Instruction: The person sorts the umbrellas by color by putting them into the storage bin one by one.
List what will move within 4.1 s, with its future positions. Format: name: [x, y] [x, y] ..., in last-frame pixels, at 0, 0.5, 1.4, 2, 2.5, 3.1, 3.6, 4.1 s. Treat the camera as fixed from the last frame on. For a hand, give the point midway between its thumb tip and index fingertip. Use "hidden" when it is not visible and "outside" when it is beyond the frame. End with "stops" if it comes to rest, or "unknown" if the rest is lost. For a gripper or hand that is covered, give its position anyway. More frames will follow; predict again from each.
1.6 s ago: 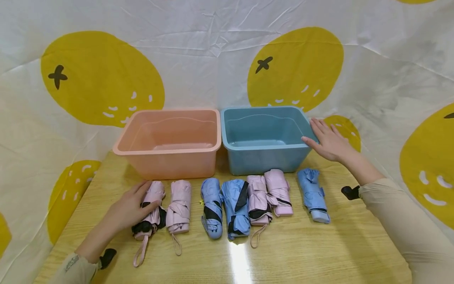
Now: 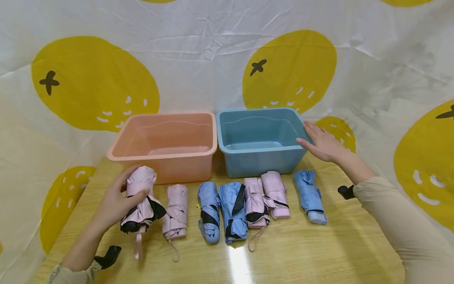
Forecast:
pink folded umbrella with black lining: [141, 199] [150, 164] [180, 114] [197, 129] [197, 138] [194, 145] stops
left hand: [141, 179] [145, 145] [171, 95] [192, 115] [196, 128] [192, 143] [196, 143] [201, 133]

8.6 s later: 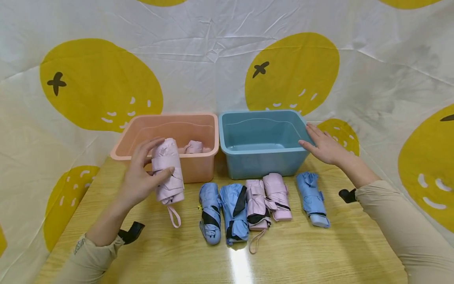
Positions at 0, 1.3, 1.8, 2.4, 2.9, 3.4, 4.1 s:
pink folded umbrella: [168, 170] [174, 128] [182, 140] [182, 145] stops
left hand: [165, 155] [175, 116] [182, 134] [181, 142] [183, 140] [180, 126] [191, 158]

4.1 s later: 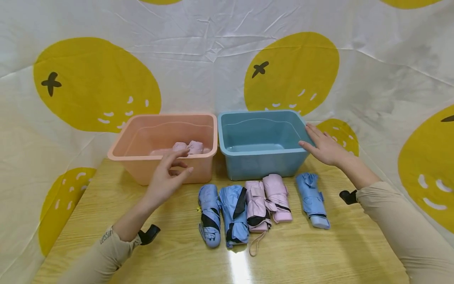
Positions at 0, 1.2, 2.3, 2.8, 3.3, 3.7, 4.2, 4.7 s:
blue folded umbrella with black stripe: [210, 215] [211, 216] [209, 215] [212, 195] [223, 139] [238, 115] [248, 131] [248, 138]
left hand: [189, 161] [213, 197] [211, 197] [210, 175] [219, 121] [236, 98] [250, 118] [250, 133]

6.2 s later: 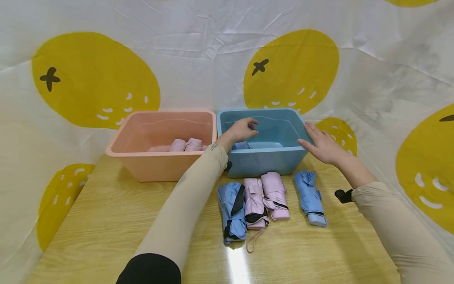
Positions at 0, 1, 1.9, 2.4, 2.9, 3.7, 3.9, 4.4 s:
blue folded umbrella with black lining: [233, 211] [233, 211] [233, 212] [233, 213] [233, 215] [234, 195] [236, 182] [243, 174]
left hand: [258, 127] [241, 162] [239, 200] [238, 202] [236, 203] [234, 182] [235, 168] [243, 160]

